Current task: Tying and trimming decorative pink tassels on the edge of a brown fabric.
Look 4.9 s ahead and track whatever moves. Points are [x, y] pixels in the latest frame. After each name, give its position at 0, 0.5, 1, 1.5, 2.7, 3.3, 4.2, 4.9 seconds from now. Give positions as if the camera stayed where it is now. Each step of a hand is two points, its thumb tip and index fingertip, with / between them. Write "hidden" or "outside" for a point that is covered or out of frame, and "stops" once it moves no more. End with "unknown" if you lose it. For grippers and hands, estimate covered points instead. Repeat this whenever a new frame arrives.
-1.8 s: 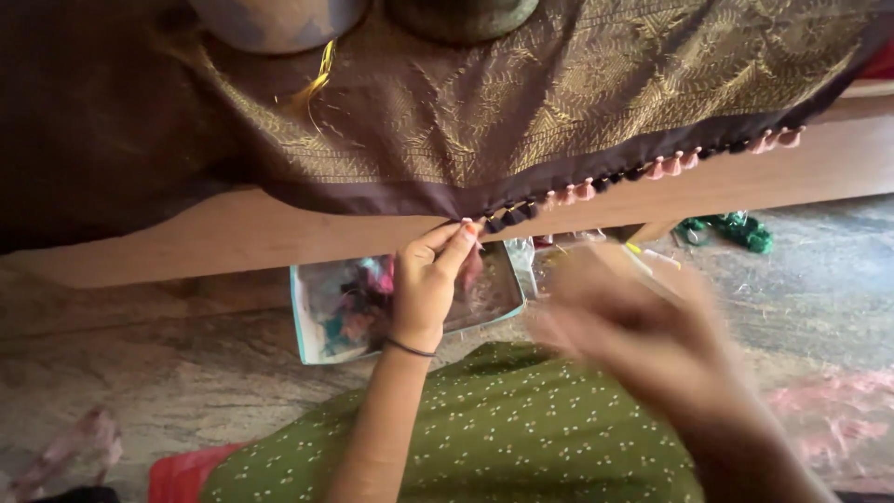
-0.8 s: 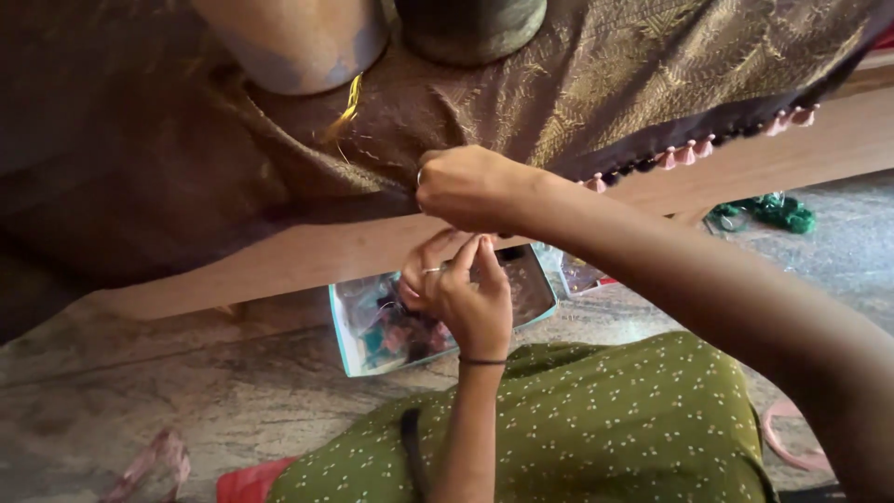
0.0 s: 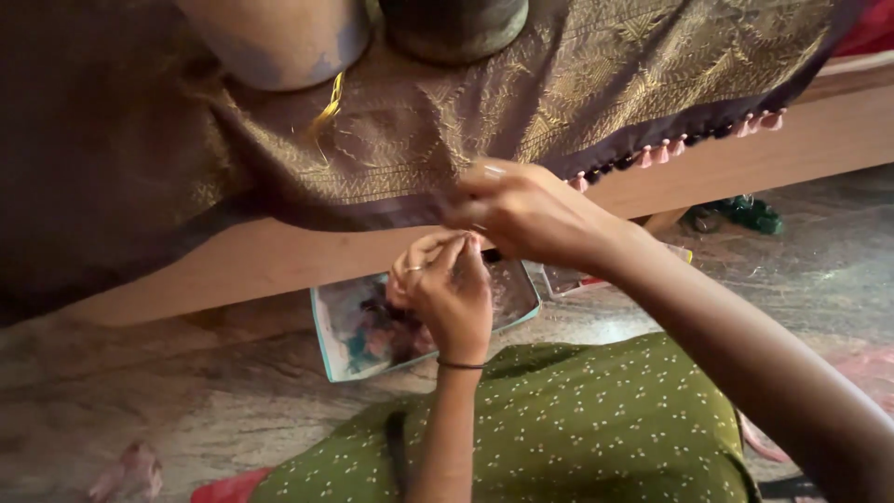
pink thread bundle: [398, 291] [477, 278] [395, 299] [487, 295] [491, 296] [495, 297] [473, 294] hidden
thin gold thread strand: [469, 231] [475, 240] [454, 236] [482, 256] [494, 263] [485, 257] [472, 252] hidden
left hand: [478, 239]/[473, 238] [468, 246]/[476, 244] [470, 247]/[470, 243] [471, 258]/[481, 255] [484, 261]/[489, 282] [474, 259]/[478, 272] [457, 253]/[455, 242] [477, 256]/[471, 252]
right hand: [475, 208]/[455, 213] [482, 251]/[475, 237] [451, 230]/[452, 223] [485, 263]/[480, 248] [509, 261]/[506, 249] [502, 258]/[492, 250] [497, 248]/[487, 253] [493, 257]/[488, 244]

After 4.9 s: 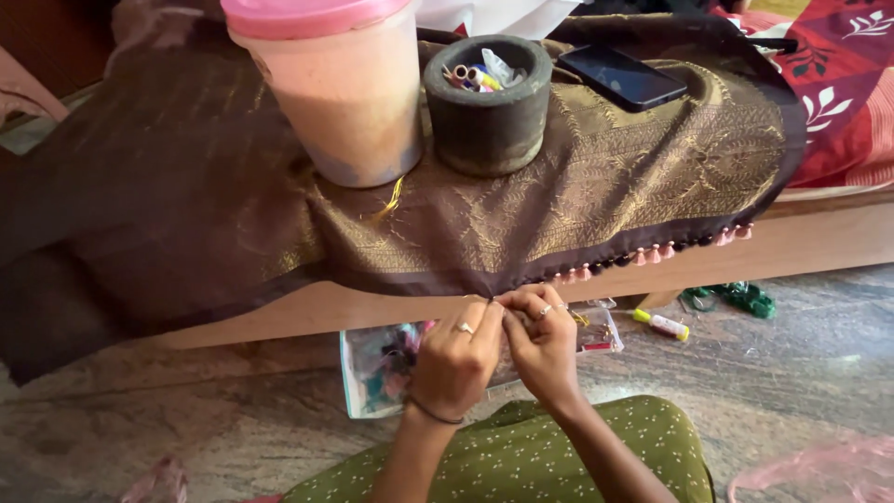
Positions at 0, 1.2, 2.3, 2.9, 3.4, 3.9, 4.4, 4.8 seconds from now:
pink thread bundle: hidden [505, 332] [499, 331] [516, 332] [494, 319] [495, 303] [497, 315] [493, 322]
thin gold thread strand: hidden [495, 296] [502, 299] [512, 285] [495, 310] [492, 304] [489, 298] [484, 299]
left hand: [494, 310]/[490, 306] [493, 305]/[492, 300] [486, 298]/[486, 300] [503, 285]/[504, 309] [493, 301]/[482, 299] [513, 297]/[491, 308] [482, 305]/[484, 302] [472, 306]/[480, 308]
right hand: [505, 311]/[502, 301] [508, 303]/[509, 290] [522, 303]/[523, 300] [530, 276]/[524, 282] [511, 329]/[511, 325] unknown

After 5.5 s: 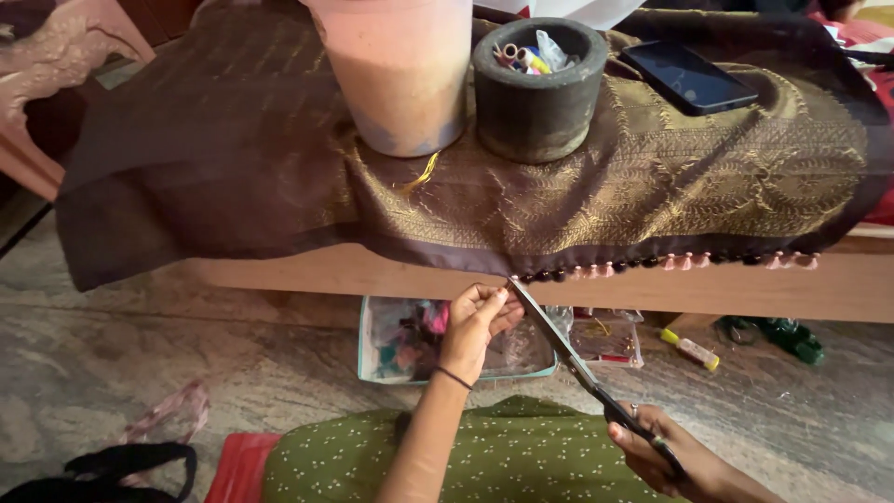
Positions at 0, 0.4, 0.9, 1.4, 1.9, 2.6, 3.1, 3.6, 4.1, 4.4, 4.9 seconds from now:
black-handled scissors: [592, 383] [624, 382] [643, 332] [616, 310] [619, 311] [662, 404] hidden hidden hidden hidden hidden
pink thread bundle: [510, 306] [507, 291] [506, 336] [506, 313] [511, 313] [505, 310] [490, 331] [540, 407] [539, 425] [533, 395] [551, 324]
left hand: [500, 293]/[502, 297] [508, 266]/[512, 279] [510, 290]/[523, 294] [503, 289]/[517, 291] [505, 291]/[520, 291] [493, 291]/[509, 294] [485, 304]/[503, 310] [464, 313]/[471, 315] [459, 286]/[451, 294] [508, 274]/[510, 270] [517, 283]/[522, 282]
right hand: [613, 424]/[627, 442] [647, 414]/[653, 428] [678, 388]/[688, 357] [648, 361]/[658, 322] [646, 362]/[657, 332] [660, 441]/[685, 444] [536, 446]/[545, 404] [556, 457]/[551, 455] [561, 469]/[549, 465] [551, 416]/[542, 409] [560, 286]/[555, 280]

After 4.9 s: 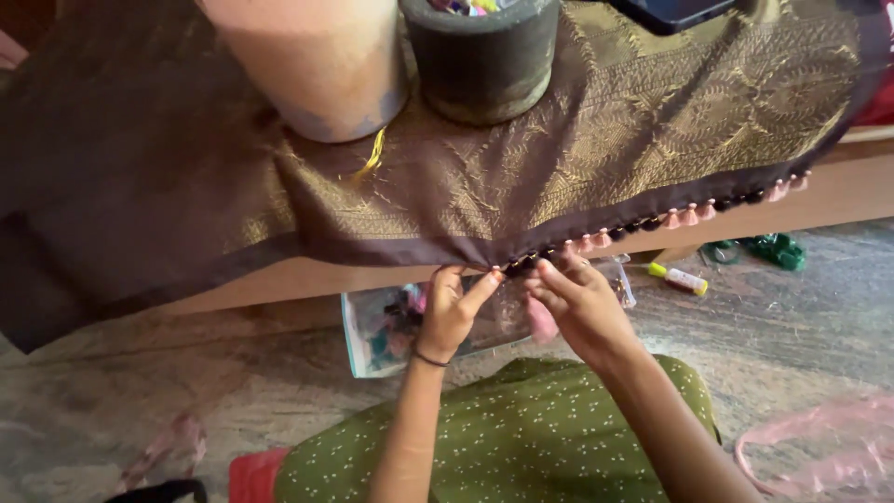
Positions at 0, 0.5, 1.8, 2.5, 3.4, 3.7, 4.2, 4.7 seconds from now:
pink thread bundle: [539, 316] [521, 332] [502, 316] [491, 310] [518, 306] [516, 242] [528, 205] [502, 302]
left hand: [495, 277]/[501, 275] [521, 262]/[524, 262] [472, 272]/[470, 291] [478, 242]/[492, 276] [500, 267]/[516, 262] [494, 274]/[523, 259] [514, 272]/[520, 250] [496, 272]/[479, 285]
right hand: [542, 272]/[535, 266] [536, 310]/[532, 305] [491, 289]/[484, 285] [512, 271]/[493, 277] [522, 225]/[514, 223] [552, 145]/[541, 147] [589, 75]/[584, 73] [504, 349]/[503, 353]

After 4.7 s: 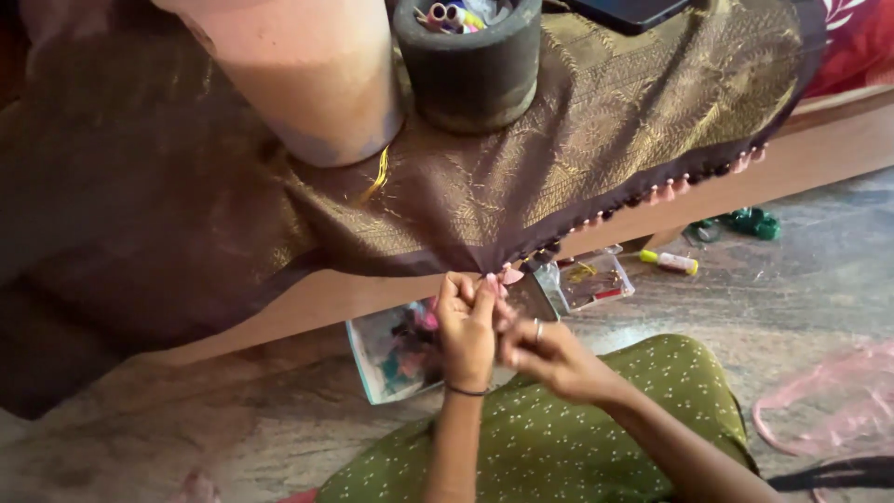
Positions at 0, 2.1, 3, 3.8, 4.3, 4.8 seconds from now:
left hand: [489, 276]/[474, 291] [478, 267]/[495, 272] [474, 263]/[487, 271] [484, 277]/[499, 276] [481, 294]/[480, 281] [481, 276]/[496, 286]
right hand: [507, 349]/[506, 354] [600, 476]/[584, 469] [547, 290]/[537, 277] [566, 393]/[555, 393] [486, 275]/[473, 287] [494, 296]/[478, 301]

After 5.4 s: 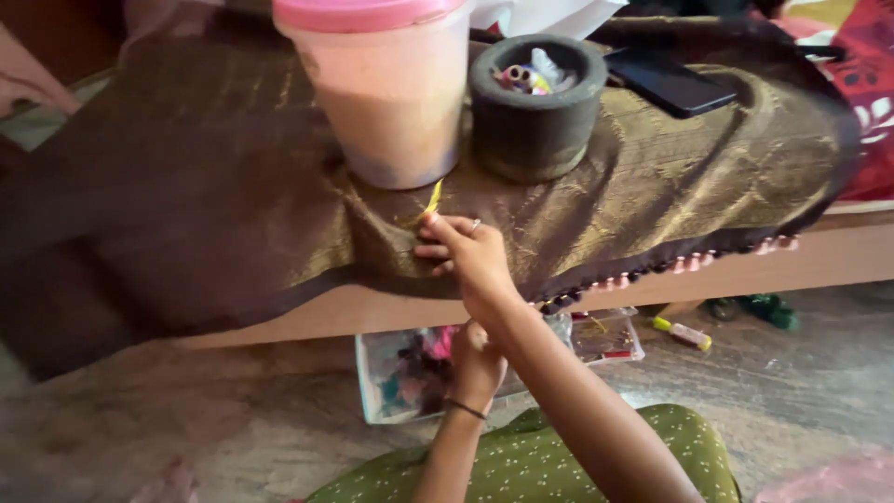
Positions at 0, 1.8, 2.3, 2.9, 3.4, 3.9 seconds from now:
pink thread bundle: hidden [517, 329] [508, 310] [499, 347] [445, 334] [500, 313]
thin gold thread strand: hidden hidden hidden [504, 308] [490, 294] [508, 302]
left hand: [507, 327]/[503, 327] [518, 312]/[525, 309] [509, 308]/[513, 305] [498, 309]/[504, 321] [504, 312]/[506, 312] [502, 310]/[504, 307]
right hand: [434, 218]/[426, 224] outside [635, 441]/[630, 435] [516, 310]/[513, 305] [492, 281]/[495, 277] [523, 301]/[513, 294]

